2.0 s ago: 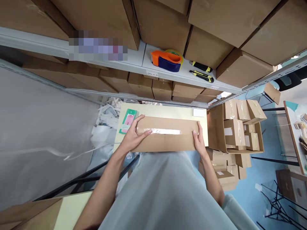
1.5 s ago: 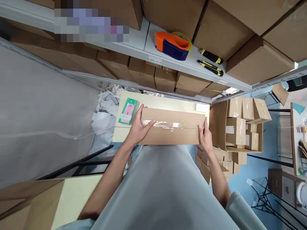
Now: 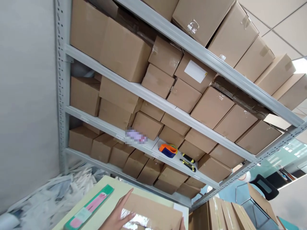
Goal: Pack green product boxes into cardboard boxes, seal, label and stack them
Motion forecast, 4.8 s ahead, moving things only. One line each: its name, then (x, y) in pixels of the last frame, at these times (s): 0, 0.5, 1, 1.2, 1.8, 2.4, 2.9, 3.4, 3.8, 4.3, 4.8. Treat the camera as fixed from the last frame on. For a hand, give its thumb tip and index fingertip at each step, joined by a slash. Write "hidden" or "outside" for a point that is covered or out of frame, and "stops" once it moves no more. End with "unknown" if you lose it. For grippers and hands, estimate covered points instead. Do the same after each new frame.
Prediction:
long brown cardboard box: (153, 215) (150, 221) (147, 227) outside (154, 228) (140, 222) stops
orange and blue tape dispenser: (168, 150) (168, 150) (168, 150) (168, 150) (168, 150) (166, 149) (170, 154) (188, 187) (173, 213) outside outside
left hand: (134, 210)/(134, 187) (133, 213)/(134, 188) (133, 211)/(133, 188) (134, 209)/(133, 188) (149, 196)/(146, 175) (168, 164)/(170, 151) (157, 179)/(160, 170) (169, 205)/(173, 203) outside/(156, 220) outside/(139, 227) outside

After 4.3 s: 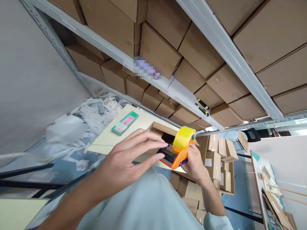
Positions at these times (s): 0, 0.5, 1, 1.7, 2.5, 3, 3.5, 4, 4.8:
long brown cardboard box: (164, 135) (164, 135) (164, 135) (164, 135) (164, 135) (161, 139) (167, 141) (172, 143) (163, 143)
orange and blue tape dispenser: (179, 149) (181, 157) (171, 169) (190, 139) (176, 142) (174, 141) (175, 142) (192, 144) (211, 153)
left hand: (160, 151)/(169, 146) (158, 162)/(166, 166) (145, 156)/(146, 163) (147, 133)/(146, 138) (144, 128)/(141, 132) (149, 133)/(145, 135) (151, 133)/(149, 132) (151, 133)/(148, 133) (142, 134)/(140, 128)
right hand: (178, 155)/(175, 155) (182, 162)/(179, 167) (173, 181)/(178, 177) (192, 146)/(194, 147) (179, 148)/(183, 152) (176, 146)/(183, 152) (175, 148)/(182, 154) (193, 151)/(197, 156) (212, 159)/(215, 163)

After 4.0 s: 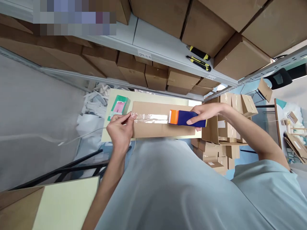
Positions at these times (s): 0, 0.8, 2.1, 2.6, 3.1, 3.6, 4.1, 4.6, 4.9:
long brown cardboard box: (164, 120) (158, 120) (156, 122) (156, 122) (156, 122) (161, 122) (159, 119) stops
orange and blue tape dispenser: (186, 118) (216, 120) (200, 81) (155, 34) (158, 42) (162, 42) stops
left hand: (135, 114)/(135, 115) (130, 118)/(125, 112) (186, 97)/(192, 86) (170, 60)/(169, 40) (139, 90)/(135, 77) (143, 115)/(127, 102) (146, 111)/(135, 98) (144, 113)/(134, 99) (144, 115)/(137, 100)
right hand: (187, 127)/(198, 129) (220, 126)/(225, 128) (201, 91)/(203, 87) (159, 45)/(161, 42) (167, 57)/(167, 45) (182, 115)/(193, 107) (186, 112)/(191, 105) (185, 117)/(187, 107) (185, 119)/(186, 108)

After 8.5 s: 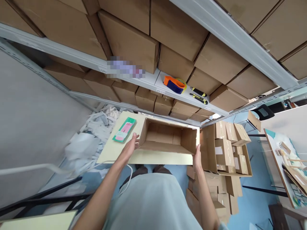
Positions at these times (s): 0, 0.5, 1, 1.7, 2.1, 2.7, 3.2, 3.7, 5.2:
long brown cardboard box: (168, 137) (170, 132) (162, 134) (161, 134) (161, 136) (161, 141) (162, 142) (168, 149) hidden
right hand: (199, 144)/(192, 142) (194, 138)/(196, 148) (196, 140)/(195, 148) (167, 123)/(172, 125) (167, 118)/(174, 125) (170, 120)/(174, 121) (179, 146)/(179, 141) (168, 157)/(165, 152) unknown

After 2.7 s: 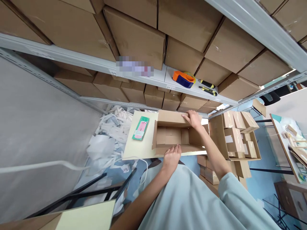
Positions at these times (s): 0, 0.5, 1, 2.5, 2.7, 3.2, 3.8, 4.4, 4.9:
long brown cardboard box: (178, 134) (182, 135) (189, 140) hidden hidden hidden hidden (179, 132) (132, 202)
left hand: (175, 153)/(181, 147) (175, 149)/(180, 143) (172, 149)/(176, 139) outside outside outside (159, 137)/(148, 129) (147, 140)/(145, 134) outside
right hand: (183, 114)/(186, 114) (196, 137)/(194, 132) (187, 147)/(183, 143) outside outside outside (217, 141)/(219, 132) (206, 126)/(205, 128) (171, 141)/(170, 142)

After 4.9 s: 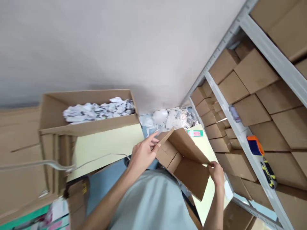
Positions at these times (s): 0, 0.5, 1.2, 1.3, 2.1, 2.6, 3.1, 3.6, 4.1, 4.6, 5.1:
long brown cardboard box: (183, 162) (106, 149) (107, 144) (110, 144) (110, 146) (108, 148) (107, 149) (108, 146) (106, 146) (108, 146) (104, 144)
crumpled white paper ball: hidden hidden hidden hidden hidden (80, 99) (115, 134) (105, 136) stops
crumpled white paper ball: hidden hidden hidden hidden hidden hidden hidden hidden (102, 99) (89, 137) (91, 143)
left hand: (158, 144)/(160, 133) (38, 168)/(42, 154) (54, 125)/(50, 115) (61, 126)/(58, 118) (53, 131)/(54, 127) (53, 132)/(55, 129) (54, 130)/(56, 128) (54, 130)/(57, 129) (53, 129)/(56, 128) stops
right hand: (210, 166)/(207, 166) (153, 127)/(153, 127) (100, 114)/(102, 108) (94, 119)/(96, 113) (92, 122)/(96, 118) (85, 98)/(86, 99) (124, 128)/(122, 128) (112, 102)/(114, 100) (106, 100)/(111, 99) (99, 137)/(106, 138) (87, 112)/(92, 110)

